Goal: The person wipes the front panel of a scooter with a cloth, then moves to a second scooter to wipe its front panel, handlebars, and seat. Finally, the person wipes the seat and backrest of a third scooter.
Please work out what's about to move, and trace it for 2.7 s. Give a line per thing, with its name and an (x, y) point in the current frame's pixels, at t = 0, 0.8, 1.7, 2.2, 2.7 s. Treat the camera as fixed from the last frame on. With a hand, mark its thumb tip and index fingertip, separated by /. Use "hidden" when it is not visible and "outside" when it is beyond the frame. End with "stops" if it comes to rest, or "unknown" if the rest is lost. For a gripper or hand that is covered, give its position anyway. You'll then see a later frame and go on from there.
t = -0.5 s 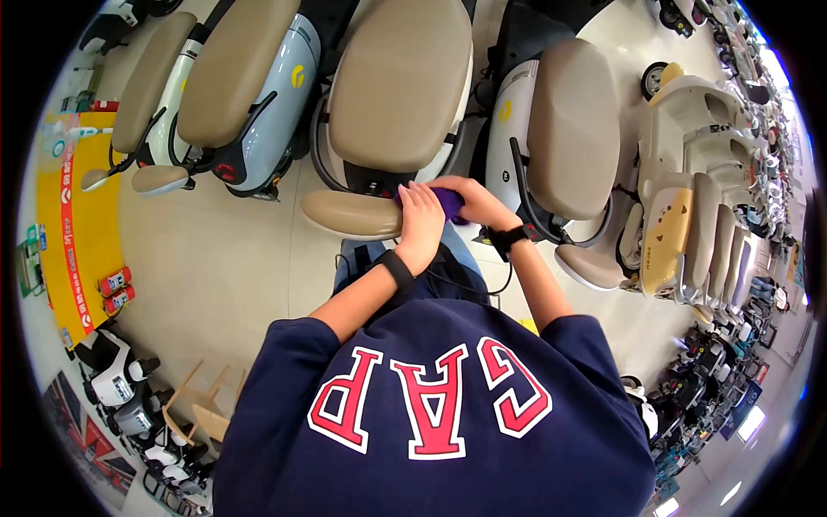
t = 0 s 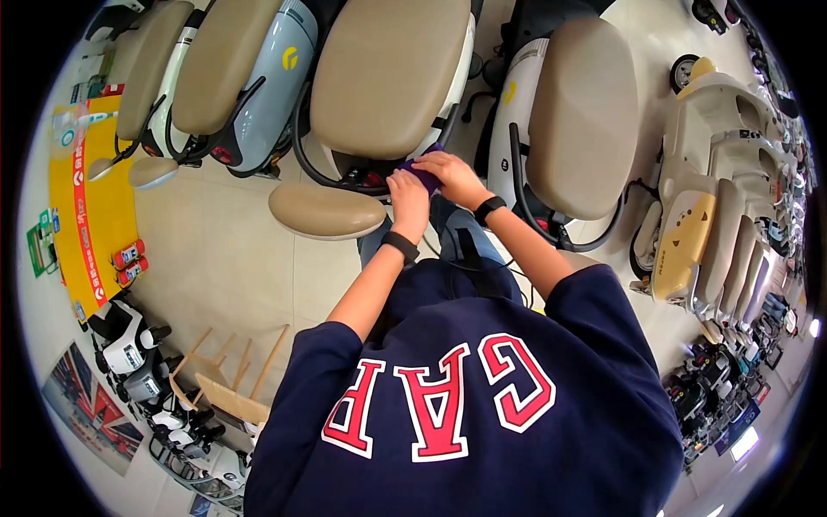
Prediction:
purple cloth: (424, 173) (441, 146) (418, 175) (463, 117) (452, 105)
left hand: (416, 192)/(401, 168) (428, 167)/(420, 145) (418, 196)/(405, 166) (458, 162)/(439, 121) (454, 180)/(437, 131)
right hand: (440, 180)/(417, 166) (451, 163)/(429, 137) (436, 186)/(409, 165) (486, 127)/(472, 98) (468, 119)/(454, 102)

